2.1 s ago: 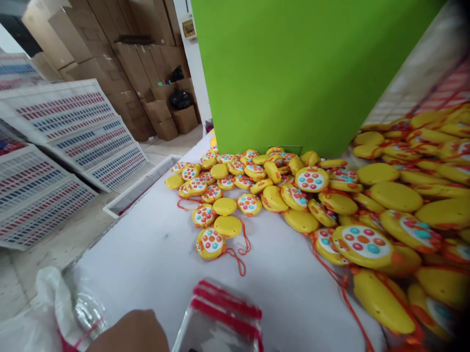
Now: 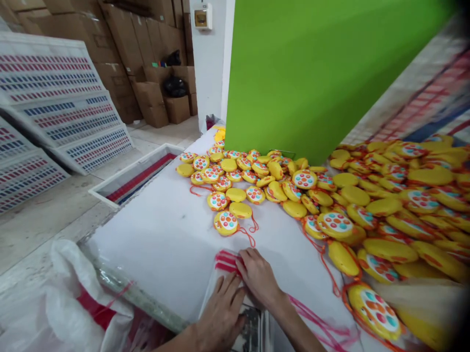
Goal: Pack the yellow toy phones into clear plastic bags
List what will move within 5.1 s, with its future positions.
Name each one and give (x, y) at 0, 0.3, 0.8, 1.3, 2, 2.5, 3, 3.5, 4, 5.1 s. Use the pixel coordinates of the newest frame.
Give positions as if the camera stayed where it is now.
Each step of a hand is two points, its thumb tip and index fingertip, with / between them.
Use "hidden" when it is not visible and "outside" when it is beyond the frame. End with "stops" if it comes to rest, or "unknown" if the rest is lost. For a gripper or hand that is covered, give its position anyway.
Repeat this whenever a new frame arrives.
yellow toy phone: (226, 223) (226, 223) (221, 223) (259, 255) (253, 271) (262, 250) (266, 283) (256, 274) (261, 310) (257, 298)
clear plastic bag with pink strip: (236, 305) (235, 306) (242, 300) (242, 298) (245, 300) (243, 298) (244, 303) (244, 307) (241, 306) (245, 319)
left hand: (241, 317)/(249, 290) (244, 308)/(247, 292) (251, 303)/(248, 289) (237, 279)/(242, 272) (251, 272)/(250, 256) (242, 292)/(250, 282) (235, 287)/(246, 278) (248, 295)/(255, 288) (234, 286)/(244, 274) (249, 296)/(255, 289)
right hand: (242, 259)/(239, 261) (241, 257)/(234, 258) (227, 224)/(218, 217) (258, 260)/(261, 236) (257, 279)/(258, 260) (273, 245)/(271, 242) (278, 275)/(273, 271) (269, 281)/(263, 266) (277, 308)/(273, 295) (272, 296)/(261, 279)

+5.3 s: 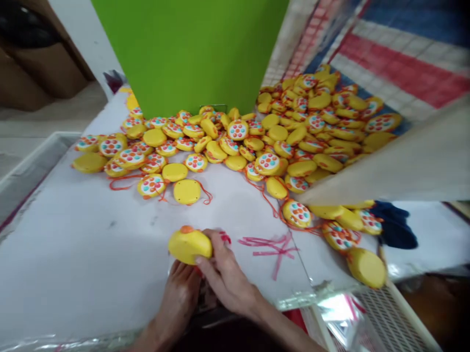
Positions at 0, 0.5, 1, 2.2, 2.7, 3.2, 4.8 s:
yellow toy phone: (190, 245) (203, 254) (203, 262) (201, 298) (200, 305) (204, 299) (95, 240)
clear plastic bag with pink strip: (204, 288) (208, 291) (198, 293) (192, 290) (192, 296) (198, 287) (55, 250)
pink peel-off strip: hidden hidden hidden hidden (192, 248) (242, 239) hidden
left hand: (202, 272)/(209, 272) (189, 274)/(195, 270) (182, 253)/(182, 265) (177, 259)/(180, 267) (180, 264)/(190, 262) (180, 265)/(185, 272) (51, 247)/(46, 254)
right hand: (201, 257)/(199, 237) (211, 260)/(204, 240) (213, 262)/(205, 243) (195, 269)/(189, 269) (186, 259)/(182, 262) (246, 233)/(246, 237) (206, 197)/(207, 190)

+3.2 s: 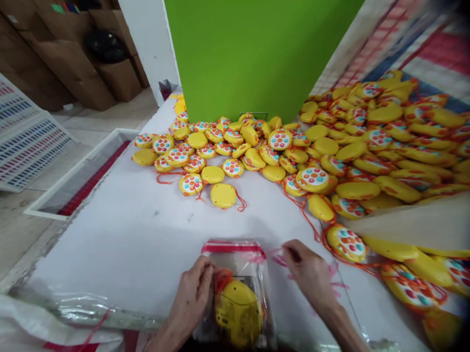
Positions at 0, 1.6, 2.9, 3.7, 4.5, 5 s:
yellow toy phone: (238, 311) (151, 227) hidden hidden hidden hidden
yellow toy phone: (223, 196) (223, 196) (242, 274) (265, 242) (250, 252) (240, 259)
clear plastic bag with pink strip: (236, 297) (147, 227) hidden hidden hidden hidden
clear plastic bag with pink strip: hidden (198, 263) (198, 263) (238, 280) (232, 285) (234, 294)
left hand: (215, 268)/(218, 276) (120, 226)/(116, 231) (233, 279)/(240, 260) (235, 279)/(241, 267) (234, 271)/(243, 263) (242, 285)/(245, 281)
right hand: (284, 250)/(282, 254) (241, 203)/(241, 196) (245, 283)/(244, 261) (275, 236)/(270, 227) unknown

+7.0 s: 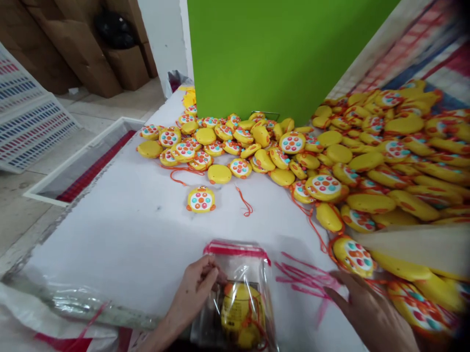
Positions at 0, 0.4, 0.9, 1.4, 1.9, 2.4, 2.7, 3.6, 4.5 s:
yellow toy phone: (242, 311) (241, 311) (243, 311) (3, 101) hidden hidden hidden hidden hidden
yellow toy phone: (201, 199) (201, 199) (201, 199) (201, 199) (226, 247) (251, 282) (252, 282) (263, 270) (264, 270)
clear plastic bag with pink strip: (239, 301) (238, 301) (239, 303) outside hidden hidden hidden hidden hidden
clear plastic bag with pink strip: hidden hidden hidden (236, 294) (236, 294) (236, 294) (236, 294) (242, 303) (240, 304)
left hand: (219, 267)/(220, 274) (219, 268)/(218, 273) (215, 275)/(211, 284) (144, 242)/(146, 235) (209, 263)/(209, 238) (235, 288)/(252, 268) (238, 288)/(252, 272) (242, 282)/(248, 273) (241, 283)/(247, 279)
right hand: (331, 283)/(330, 277) (259, 271)/(260, 272) (274, 274)/(270, 286) (215, 218)/(202, 193) (229, 256)/(218, 243) (251, 290)/(249, 265) (250, 291)/(247, 270) (278, 269)/(274, 255) (276, 279)/(268, 258)

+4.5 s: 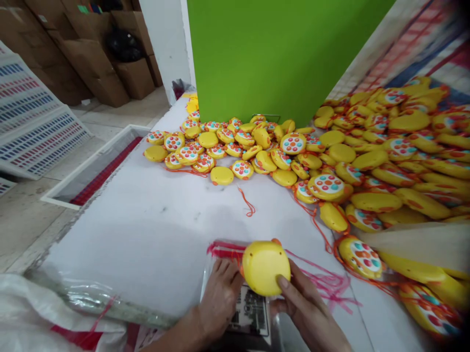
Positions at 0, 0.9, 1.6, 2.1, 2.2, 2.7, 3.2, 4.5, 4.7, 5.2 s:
yellow toy phone: (266, 268) (250, 314) (247, 313) (247, 308) (247, 308) (246, 307) (249, 305) hidden hidden hidden
yellow toy phone: (222, 176) (222, 176) (222, 176) (222, 176) (222, 176) (222, 176) (222, 176) (236, 220) (245, 235) (273, 285)
clear plastic bag with pink strip: hidden hidden hidden hidden hidden hidden hidden (243, 268) (244, 274) (244, 297)
pink peel-off strip: hidden (242, 256) (231, 253) (333, 275) (320, 278) hidden hidden hidden hidden hidden
left hand: (244, 281)/(250, 278) (231, 262)/(232, 274) (234, 270)/(245, 275) (224, 268)/(227, 272) (225, 269)/(227, 268) (228, 263)/(226, 267) (219, 267)/(220, 275) (240, 270)/(245, 260) (240, 273)/(244, 268) (240, 272)/(243, 251)
right hand: (278, 276)/(270, 257) (254, 289)/(247, 294) (240, 261)/(236, 268) (342, 276)/(345, 280) (331, 283)/(334, 290) (265, 272)/(268, 277) (273, 278)/(270, 286) (240, 225)/(239, 212) (248, 241)/(248, 228) (271, 292)/(273, 265)

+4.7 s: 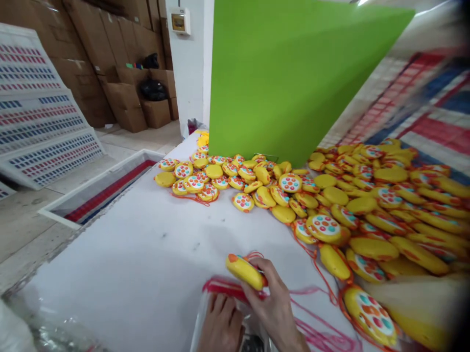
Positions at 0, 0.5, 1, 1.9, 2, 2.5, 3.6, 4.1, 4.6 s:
yellow toy phone: (245, 272) (276, 341) (269, 330) (259, 314) (258, 318) (258, 338) outside outside outside
clear plastic bag with pink strip: (241, 323) outside outside outside outside outside outside outside outside
pink peel-off strip: hidden hidden hidden (219, 311) (220, 309) (222, 309) (217, 310) (264, 309) outside
left hand: (237, 321)/(241, 315) (237, 319)/(241, 291) (240, 314)/(245, 316) (213, 313)/(219, 315) (219, 311)/(223, 318) (231, 310)/(234, 322) (231, 316)/(241, 327) (231, 318)/(241, 318) (230, 313)/(230, 319)
right hand: (247, 278)/(248, 264) (271, 346)/(273, 312) unknown

